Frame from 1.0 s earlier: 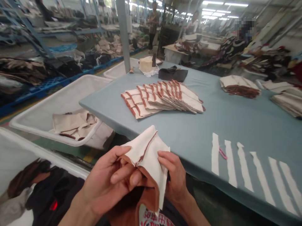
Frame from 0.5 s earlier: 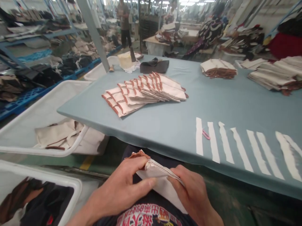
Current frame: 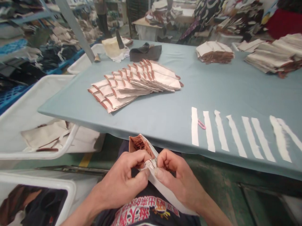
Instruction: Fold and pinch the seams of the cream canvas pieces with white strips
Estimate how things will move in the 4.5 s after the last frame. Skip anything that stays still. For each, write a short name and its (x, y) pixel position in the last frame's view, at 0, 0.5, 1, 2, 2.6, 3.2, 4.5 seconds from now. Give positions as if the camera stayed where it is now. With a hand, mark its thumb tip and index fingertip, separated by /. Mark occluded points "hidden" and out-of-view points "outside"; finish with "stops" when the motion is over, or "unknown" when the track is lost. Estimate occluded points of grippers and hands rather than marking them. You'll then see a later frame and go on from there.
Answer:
cream canvas piece with brown lining: (152, 168) (146, 169) (143, 173) (148, 176) (151, 180) (157, 188) (132, 154)
left hand: (149, 169)/(147, 178) (145, 163)/(144, 175) (140, 167)/(137, 179) (144, 170)/(140, 180) (149, 175)/(144, 186) (155, 173)/(148, 185) (139, 156)/(133, 169)
right hand: (153, 168)/(163, 173) (147, 167)/(157, 170) (141, 170)/(153, 173) (150, 164)/(156, 174) (156, 170)/(158, 177) (156, 169)/(160, 176) (137, 160)/(140, 161)

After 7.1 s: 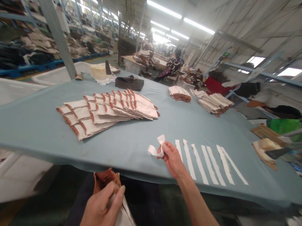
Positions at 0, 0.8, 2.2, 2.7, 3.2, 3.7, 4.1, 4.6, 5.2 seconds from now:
cream canvas piece with brown lining: (116, 201) outside outside outside (113, 212) (110, 208) (108, 211) (110, 214) (115, 205)
white fabric strip: (158, 149) (154, 210) (119, 207) outside (130, 223) (125, 216) (122, 218) (123, 217) (128, 214)
left hand: (122, 189)/(117, 205) (142, 196)/(139, 200) (97, 203)/(99, 222) outside (117, 210)/(120, 218) (115, 209)/(120, 214) (114, 211)/(118, 219) (114, 211)/(117, 216) (119, 208)/(118, 216)
right hand: (162, 142)/(161, 150) (155, 188)/(151, 192) (121, 200)/(124, 214) (115, 223)/outside (127, 218)/outside (126, 203)/(130, 221) (124, 202)/(129, 220) (124, 202)/(129, 216) (126, 202)/(131, 217)

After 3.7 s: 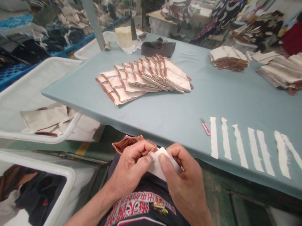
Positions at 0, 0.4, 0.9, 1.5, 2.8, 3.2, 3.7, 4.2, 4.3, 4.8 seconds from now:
cream canvas piece with brown lining: (147, 154) (146, 155) (147, 158) (151, 153) (154, 177) (157, 175) (150, 167) (146, 165) (146, 166) (151, 177)
white fabric strip: (164, 160) (162, 161) (160, 161) (162, 161) (168, 200) (168, 209) (159, 195) (152, 194) (152, 196) (162, 210)
left hand: (152, 155)/(156, 160) (151, 156)/(154, 162) (150, 157)/(152, 160) (155, 156)/(153, 161) (154, 166)/(153, 171) (156, 167)/(161, 175) (146, 158)/(153, 164) (148, 170)/(157, 165) (148, 169)/(157, 166) (156, 164)/(145, 174)
right hand: (161, 153)/(165, 167) (160, 153)/(164, 166) (159, 153)/(162, 164) (161, 153)/(164, 165) (167, 151)/(163, 154) (166, 168)/(172, 169) (158, 160)/(167, 166) (154, 162)/(157, 164) (154, 162)/(158, 165) (168, 173)/(171, 182)

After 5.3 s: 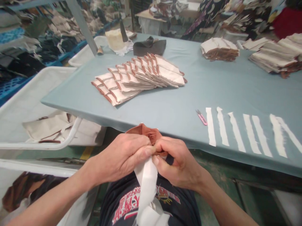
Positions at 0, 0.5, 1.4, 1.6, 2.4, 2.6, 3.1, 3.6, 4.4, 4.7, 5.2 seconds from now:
cream canvas piece with brown lining: (144, 163) (155, 160) (154, 158) (152, 159) (154, 163) (154, 164) (152, 164) (153, 170) (149, 172) (148, 171) (146, 168)
white fabric strip: (149, 188) (151, 183) (150, 172) (147, 173) (150, 179) (150, 182) (143, 182) (142, 188) (146, 188) (143, 183) (138, 178)
left hand: (153, 150)/(142, 162) (155, 144)/(146, 157) (154, 151)/(150, 159) (152, 152)/(149, 160) (153, 154)/(151, 165) (150, 155)/(152, 164) (145, 156)/(145, 162) (144, 165)/(150, 165) (151, 161)/(132, 175) (149, 160)/(129, 168) (144, 158)/(125, 162)
right hand: (157, 156)/(161, 164) (164, 155)/(163, 154) (162, 147)/(163, 156) (162, 148)/(160, 153) (163, 156)/(163, 156) (159, 159)/(164, 160) (155, 161)/(160, 162) (154, 159)/(156, 163) (161, 167)/(161, 172) (157, 158)/(158, 167) (150, 149)/(155, 159)

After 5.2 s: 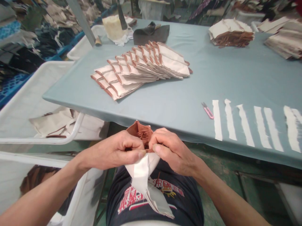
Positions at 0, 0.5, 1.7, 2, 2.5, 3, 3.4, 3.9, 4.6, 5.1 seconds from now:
cream canvas piece with brown lining: (149, 164) (157, 163) (157, 169) (181, 189) (175, 174) (171, 168) (173, 171) (168, 177) (147, 182) (145, 178)
white fabric strip: (141, 175) (148, 173) (101, 177) (131, 176) hidden hidden hidden hidden hidden hidden
left hand: (147, 154)/(127, 158) (155, 144)/(134, 154) (112, 138)/(103, 152) (158, 151)/(158, 145) (165, 137)/(167, 146) (176, 139)/(171, 151) (178, 142)/(165, 156) (176, 160)/(162, 165) (155, 147)/(147, 153) (139, 142)/(141, 149)
right hand: (153, 145)/(158, 155) (150, 137)/(161, 148) (184, 145)/(196, 152) (189, 152)/(205, 155) (178, 136)/(189, 142) (172, 147)/(184, 143) (176, 149)/(186, 148) (168, 153)/(179, 155) (152, 150)/(164, 150) (152, 144)/(159, 147)

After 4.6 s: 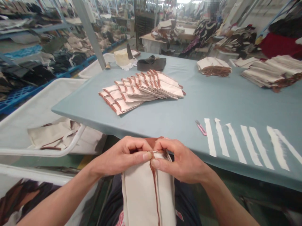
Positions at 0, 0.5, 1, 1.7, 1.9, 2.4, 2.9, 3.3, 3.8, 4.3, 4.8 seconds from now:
cream canvas piece with brown lining: (149, 188) (146, 186) (154, 174) (165, 179) (164, 177) (162, 181) (155, 186) (153, 192) (158, 184) (164, 172) (168, 181)
left hand: (156, 156)/(149, 163) (142, 153)/(143, 160) (151, 146)/(149, 153) (159, 151)/(160, 156) (158, 151)/(163, 157) (152, 151)/(165, 156) (151, 158)/(162, 157) (156, 159)/(146, 167) (159, 149)/(150, 158) (179, 152)/(159, 159) (173, 147)/(153, 155)
right hand: (153, 161)/(163, 160) (153, 156)/(159, 158) (158, 150)/(162, 153) (170, 151)/(169, 155) (167, 150)/(166, 157) (168, 156)/(169, 156) (160, 155)/(166, 161) (163, 163)/(166, 168) (160, 158)/(165, 164) (166, 151)/(172, 161) (171, 155)/(174, 165)

